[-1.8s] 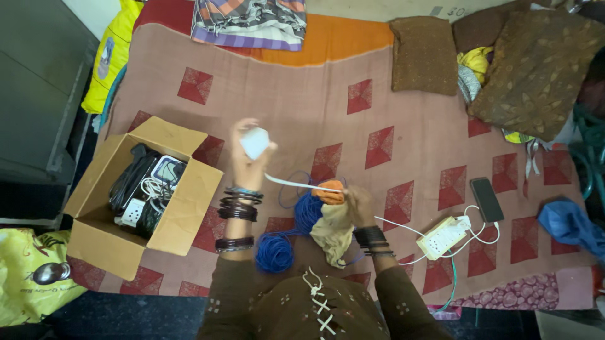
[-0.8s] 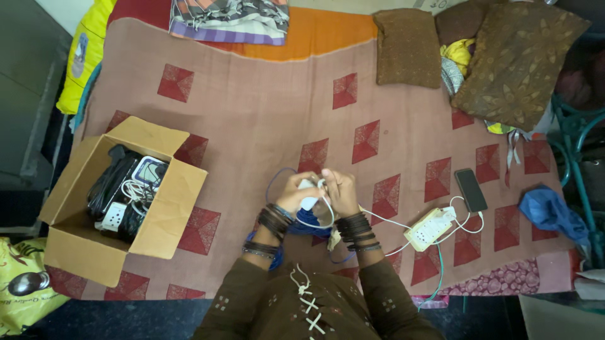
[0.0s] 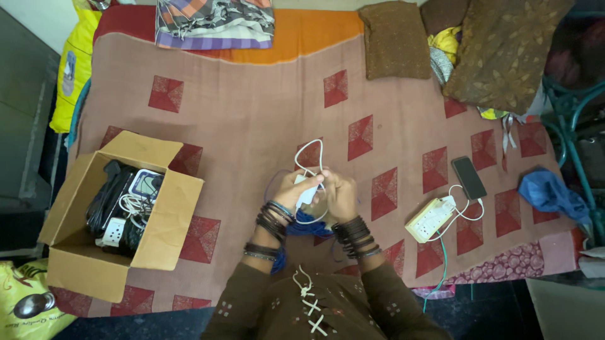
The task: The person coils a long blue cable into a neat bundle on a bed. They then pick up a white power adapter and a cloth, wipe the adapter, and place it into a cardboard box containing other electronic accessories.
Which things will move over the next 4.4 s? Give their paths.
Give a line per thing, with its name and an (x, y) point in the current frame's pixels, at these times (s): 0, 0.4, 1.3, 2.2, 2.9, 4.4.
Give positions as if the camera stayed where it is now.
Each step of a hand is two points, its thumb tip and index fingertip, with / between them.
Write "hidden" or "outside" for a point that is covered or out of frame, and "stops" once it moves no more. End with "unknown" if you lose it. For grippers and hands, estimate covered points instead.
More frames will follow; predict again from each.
white power adapter with cable: (305, 190) (277, 179) (283, 181) (276, 172) (302, 172) (278, 178)
beige and orange cloth: (321, 208) (319, 207) (318, 207) (314, 197) (318, 201) (297, 213)
left hand: (319, 178)/(325, 170) (279, 154)/(284, 157) (302, 179)/(298, 173) (296, 165)/(293, 160) (321, 172)/(319, 162) (283, 165)/(275, 165)
right hand: (326, 174)/(316, 179) (341, 176)/(337, 193) (331, 173)/(327, 189) (335, 182)/(334, 179) (303, 181)/(301, 179) (311, 149)/(307, 135)

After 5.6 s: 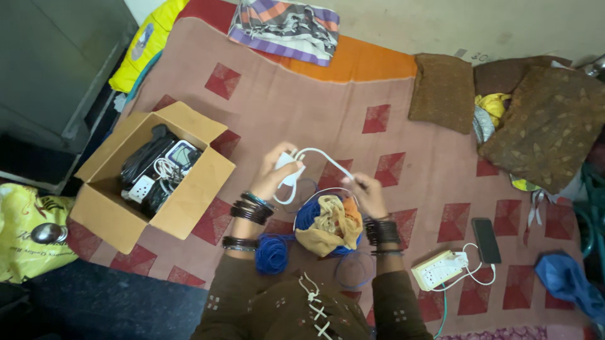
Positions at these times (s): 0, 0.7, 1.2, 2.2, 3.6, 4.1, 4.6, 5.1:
white power adapter with cable: (288, 169) (315, 177) (313, 175) (288, 166) (270, 178) (281, 217) (247, 253) (149, 230)
left hand: (303, 165)/(298, 159) (322, 163)/(329, 159) (306, 160)/(321, 167) (291, 153)/(287, 148) (271, 164)/(264, 157) (298, 222)/(292, 210) (264, 258)/(262, 242) (158, 220)/(152, 212)
right hand: (348, 181)/(346, 181) (352, 164)/(358, 161) (365, 164)/(355, 161) (353, 227)/(360, 182) (324, 217)/(321, 219) (320, 236)/(319, 229) (261, 246)/(259, 233) (179, 201)/(178, 199)

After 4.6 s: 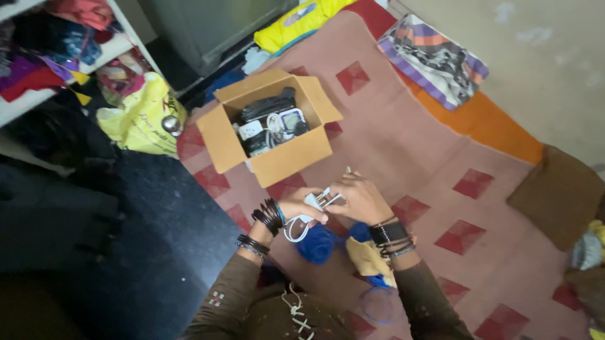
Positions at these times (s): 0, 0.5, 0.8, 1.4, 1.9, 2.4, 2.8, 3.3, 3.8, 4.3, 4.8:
white power adapter with cable: (313, 205) (251, 146) (262, 130) (265, 123) (260, 128) (259, 131) (251, 130) (252, 130) (251, 125) (254, 131) (255, 131)
left hand: (324, 218)/(327, 205) (259, 137)/(257, 129) (244, 114)/(264, 116) (266, 108)/(257, 104) (264, 111)/(270, 98) (258, 117)/(269, 109) (256, 115)/(262, 119) (252, 116)/(256, 122) (253, 101)/(273, 103) (255, 118)/(260, 120) (259, 118)/(259, 118)
right hand: (329, 207)/(333, 196) (280, 135)/(278, 133) (249, 113)/(261, 107) (247, 108)/(258, 104) (253, 116)/(263, 101) (252, 120)/(281, 110) (265, 119)/(268, 119) (266, 125)/(280, 121) (260, 124)/(259, 114) (257, 121)/(256, 115) (253, 115)/(256, 115)

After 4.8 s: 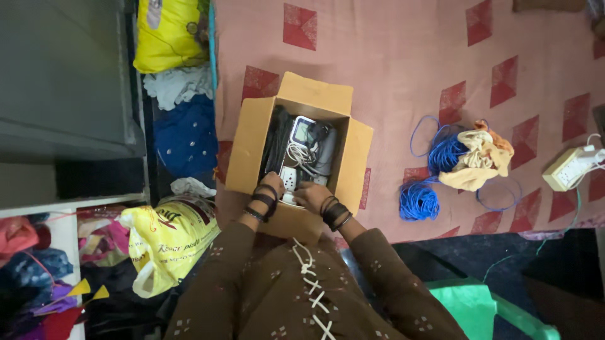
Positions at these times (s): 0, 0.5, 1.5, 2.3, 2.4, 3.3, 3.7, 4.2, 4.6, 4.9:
black power adapter with cord: (320, 133) (320, 133) (310, 138) (315, 142) (319, 148) (286, 170) (285, 168) (279, 143) (250, 109) (266, 128)
left hand: (281, 186)/(279, 185) (291, 208)/(289, 193) (282, 200)/(285, 191) (281, 186)/(286, 168) (280, 180)/(283, 157) (263, 163)/(275, 159) (253, 160)/(246, 143) (249, 163)/(253, 141) (213, 126)/(215, 111) (236, 138)/(243, 127)
right hand: (295, 200)/(293, 195) (294, 198)/(294, 198) (306, 150)/(321, 129) (300, 144)/(315, 127) (302, 147)/(320, 134) (258, 193)/(270, 164) (263, 186)/(270, 169) (274, 177)/(283, 150) (269, 188)/(274, 176) (249, 180)/(280, 147)

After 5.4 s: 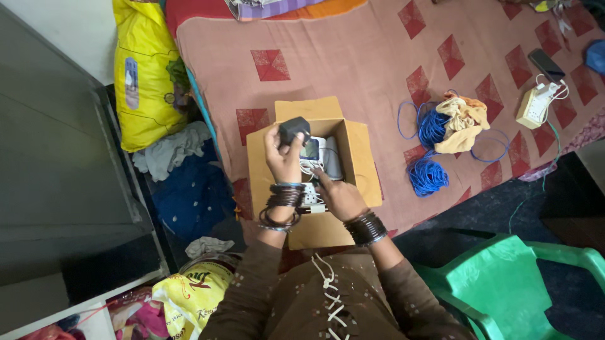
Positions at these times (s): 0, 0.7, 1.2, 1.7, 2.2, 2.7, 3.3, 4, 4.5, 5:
black power adapter with cord: (294, 130) (339, 159) (319, 144) (334, 153) (330, 154) (313, 143) (321, 155) (310, 147) stops
left hand: (299, 134)/(281, 121) (340, 166)/(345, 147) (322, 150)/(308, 134) (335, 162)/(334, 137) (322, 160)/(326, 142) (316, 155)/(301, 136) (322, 162)/(315, 142) (297, 149)/(300, 138) (291, 151)/(298, 138) (298, 155)/(302, 145)
right hand: (317, 189)/(316, 168) (356, 144)/(352, 144) (318, 192)/(314, 186) (361, 155)/(360, 151) (341, 167)/(337, 152) (325, 208)/(319, 205) (374, 167)/(376, 156) (325, 179)/(321, 178) (346, 177)/(340, 167) (342, 173)/(352, 152)

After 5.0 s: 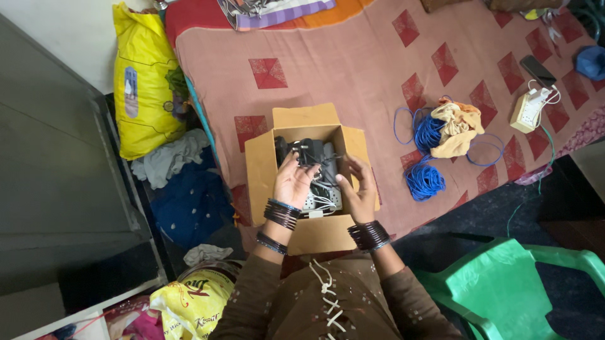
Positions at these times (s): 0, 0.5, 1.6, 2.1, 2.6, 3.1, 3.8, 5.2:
black power adapter with cord: (308, 152) (307, 154) (288, 149) (280, 150) (289, 150) (308, 156) (305, 156) (299, 152)
left hand: (295, 159)/(298, 150) (293, 157)/(297, 152) (275, 156)/(283, 151) (268, 156)/(276, 150) (275, 156)/(283, 151) (293, 158)/(301, 155) (291, 157)/(299, 155) (295, 155)/(284, 139)
right hand: (338, 177)/(348, 156) (344, 180)/(341, 182) (386, 191)/(380, 194) (418, 177)/(406, 188) (372, 185)/(382, 163) (335, 166)/(329, 155) (352, 167)/(360, 153) (321, 195)/(316, 190)

